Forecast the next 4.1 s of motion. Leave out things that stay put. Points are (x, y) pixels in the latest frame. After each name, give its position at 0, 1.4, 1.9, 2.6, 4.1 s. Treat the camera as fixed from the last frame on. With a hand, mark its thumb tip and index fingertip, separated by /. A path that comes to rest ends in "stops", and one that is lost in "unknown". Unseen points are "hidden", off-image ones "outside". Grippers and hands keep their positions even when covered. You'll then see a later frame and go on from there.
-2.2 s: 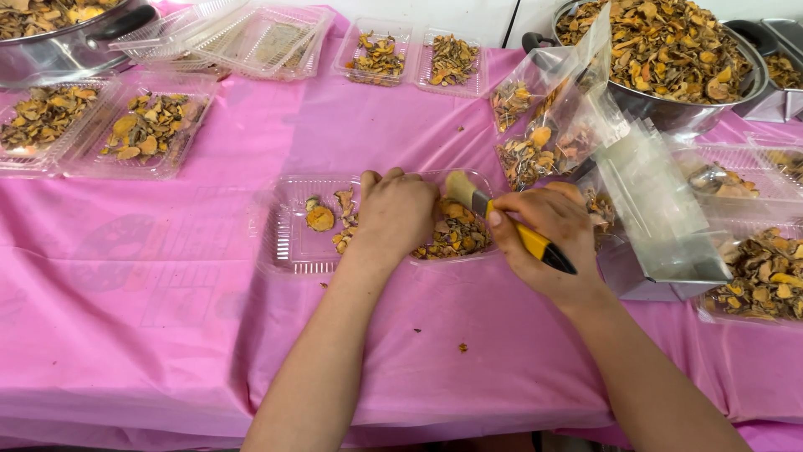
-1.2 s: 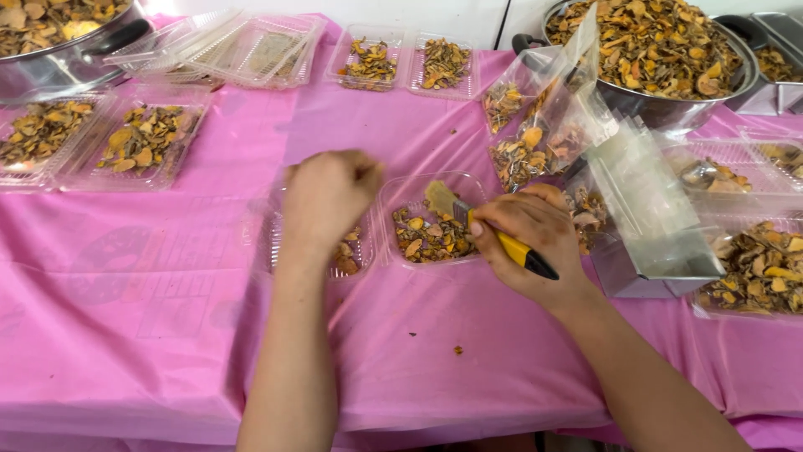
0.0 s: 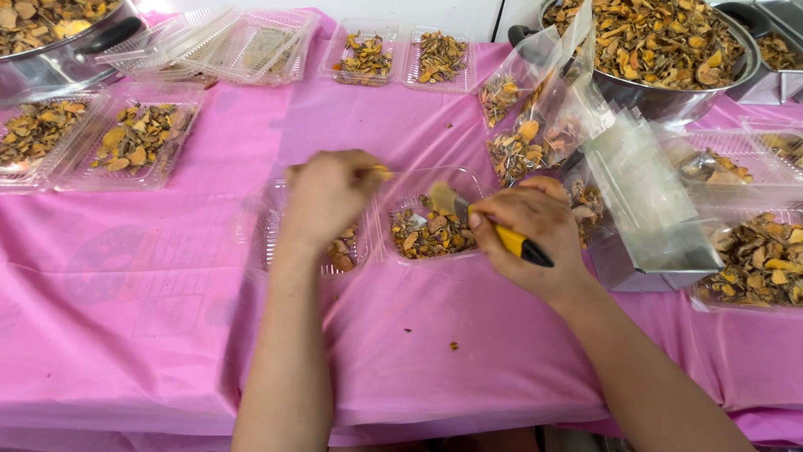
left hand: (378, 177)/(384, 174) (341, 194)/(347, 184) (418, 223)/(417, 228) (410, 188)/(417, 190) (414, 211)/(412, 207)
right hand: (472, 216)/(473, 213) (485, 204)/(489, 207) (482, 212)/(483, 216) (490, 209)/(490, 208) (477, 222)/(478, 223)

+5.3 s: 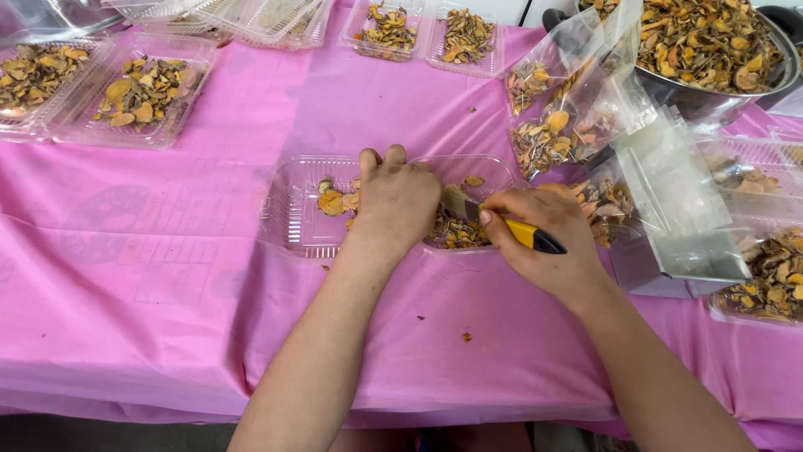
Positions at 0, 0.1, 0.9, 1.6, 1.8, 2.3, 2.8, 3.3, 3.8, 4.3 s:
yellow and black paintbrush: (504, 222) (512, 217) (538, 201) (503, 215) (519, 208) (535, 218) (529, 199) (517, 207) (535, 207) (540, 209)
dried turmeric slice: hidden hidden hidden hidden hidden (444, 176) (378, 147) hidden hidden hidden
left hand: (420, 200)/(420, 198) (422, 196)/(420, 195) (398, 147)/(410, 133) (422, 205)/(421, 204) (419, 201)/(420, 203) (436, 174)/(445, 170) (364, 164)/(378, 157) (427, 214)/(426, 214) (438, 198)/(434, 204) (458, 210)/(452, 206)
right hand: (485, 212)/(485, 208) (493, 208)/(492, 203) (514, 188)/(520, 181) (481, 212)/(483, 200) (498, 199)/(502, 197) (513, 201)/(516, 199) (509, 189)/(517, 185) (505, 204)/(512, 203) (517, 188)/(520, 192) (524, 185)/(526, 190)

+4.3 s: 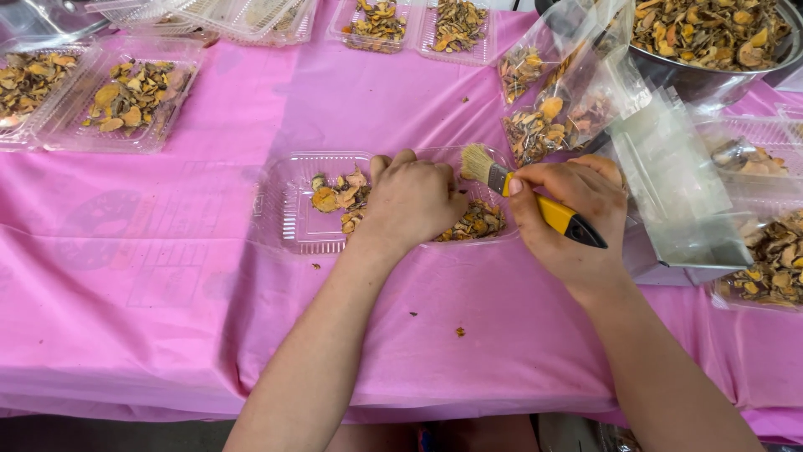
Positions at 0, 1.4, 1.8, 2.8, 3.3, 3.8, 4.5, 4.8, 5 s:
yellow and black paintbrush: (532, 200) (534, 206) (523, 210) (509, 213) (528, 203) (547, 198) (542, 201) stops
left hand: (452, 203)/(446, 199) (434, 186)/(439, 184) (426, 158)/(443, 123) (463, 212)/(458, 210) (444, 197)/(443, 184) (439, 184)/(444, 171) (441, 185)/(448, 168) (441, 187)/(437, 170) (446, 179)/(443, 167)
right hand: (516, 175)/(518, 181) (517, 184)/(517, 187) (503, 196)/(503, 191) (491, 202)/(490, 202) (508, 185)/(509, 183) (536, 175)/(533, 172) (526, 182)/(528, 178) stops

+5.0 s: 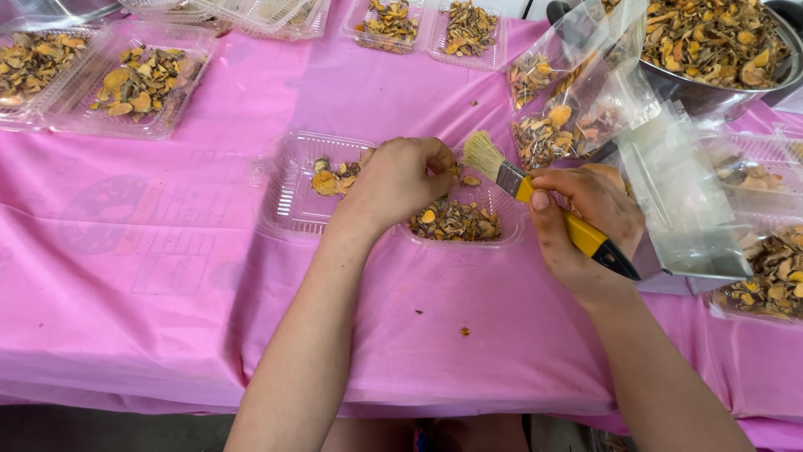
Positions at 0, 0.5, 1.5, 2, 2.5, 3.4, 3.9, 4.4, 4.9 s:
left hand: (454, 182)/(451, 169) (445, 180)/(451, 161) (444, 156)/(458, 148) (448, 155)/(464, 147) (430, 192)/(425, 175) (440, 157)/(449, 152) (367, 163)/(384, 151) (441, 202)/(434, 204) (441, 180)/(444, 182)
right hand: (536, 188)/(537, 185) (544, 192)/(545, 191) (522, 197)/(523, 204) (524, 201)/(525, 189) (519, 189)/(521, 191) (529, 191)/(527, 190) (518, 189)/(519, 192) (524, 187)/(526, 186) (533, 196)/(534, 186)

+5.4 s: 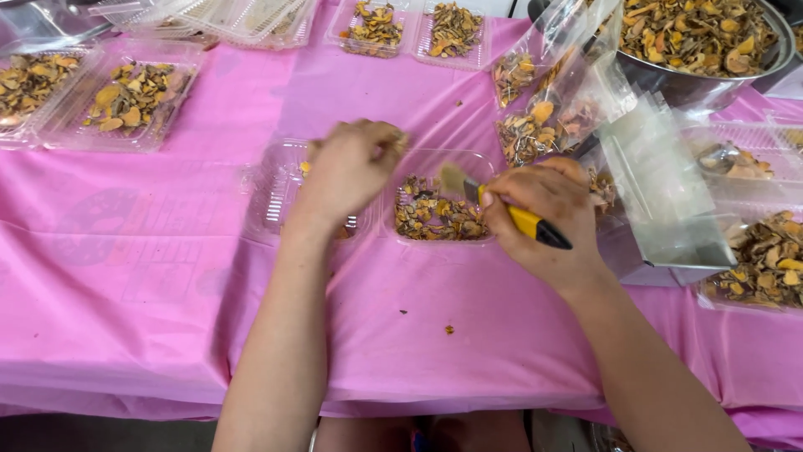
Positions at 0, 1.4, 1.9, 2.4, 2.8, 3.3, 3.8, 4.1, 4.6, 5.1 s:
yellow and black paintbrush: (504, 207) (515, 205) (500, 198) (514, 201) (518, 204) (526, 203) (521, 209) (524, 212) (516, 200) (512, 204)
left hand: (393, 155)/(400, 147) (402, 150)/(400, 139) (426, 210)/(417, 196) (406, 197)/(399, 194) (445, 232)/(431, 218) (430, 184)/(429, 192) (422, 179)/(428, 175) (422, 179)/(430, 171) (380, 176)/(375, 156) (425, 197)/(417, 201)
right hand: (486, 195)/(490, 197) (498, 187)/(499, 195) (475, 195)/(480, 187) (491, 185)/(499, 186) (500, 183)/(504, 189) (507, 186)/(506, 187) (503, 188)/(501, 195) (504, 190)/(502, 197) (497, 181)/(501, 182) (492, 184)/(495, 184)

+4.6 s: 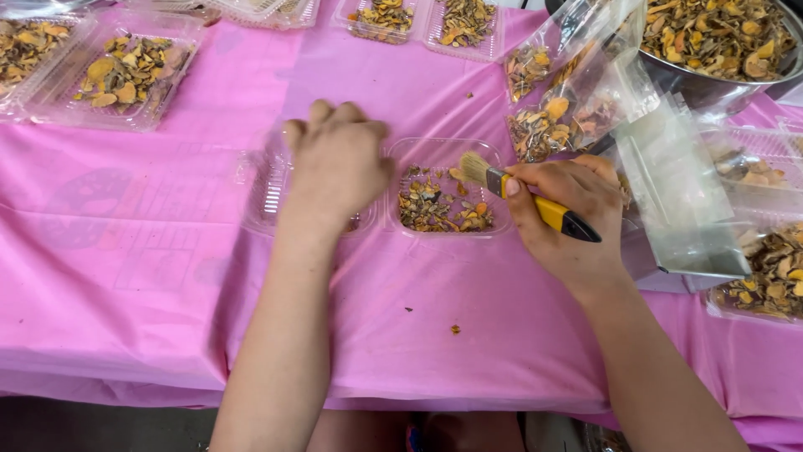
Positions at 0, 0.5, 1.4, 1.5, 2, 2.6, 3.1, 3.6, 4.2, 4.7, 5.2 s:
yellow and black paintbrush: (529, 198) (525, 202) (537, 202) (516, 212) (497, 203) (534, 196) (541, 198) (528, 212) (542, 208) (524, 199) (505, 195)
dried turmeric slice: hidden hidden hidden hidden hidden (438, 170) (437, 150) (442, 149) (438, 158) hidden hidden
left hand: (386, 169)/(382, 148) (431, 192)/(423, 196) (431, 164)/(442, 156) (431, 161)/(450, 149) (417, 203)/(412, 190) (428, 175)/(433, 178) (437, 157)/(442, 152) (436, 156)/(444, 154) (437, 171)/(449, 154) (356, 167)/(359, 151) (383, 201)/(391, 201)
right hand: (510, 178)/(514, 180) (504, 181)/(508, 181) (523, 188)/(523, 186) (493, 197)/(499, 200) (471, 195)/(477, 192) (509, 179)/(510, 175) (524, 183)/(521, 182) (508, 190)/(507, 195) (525, 183)/(520, 189) (504, 183)/(504, 178) (484, 184)/(491, 183)

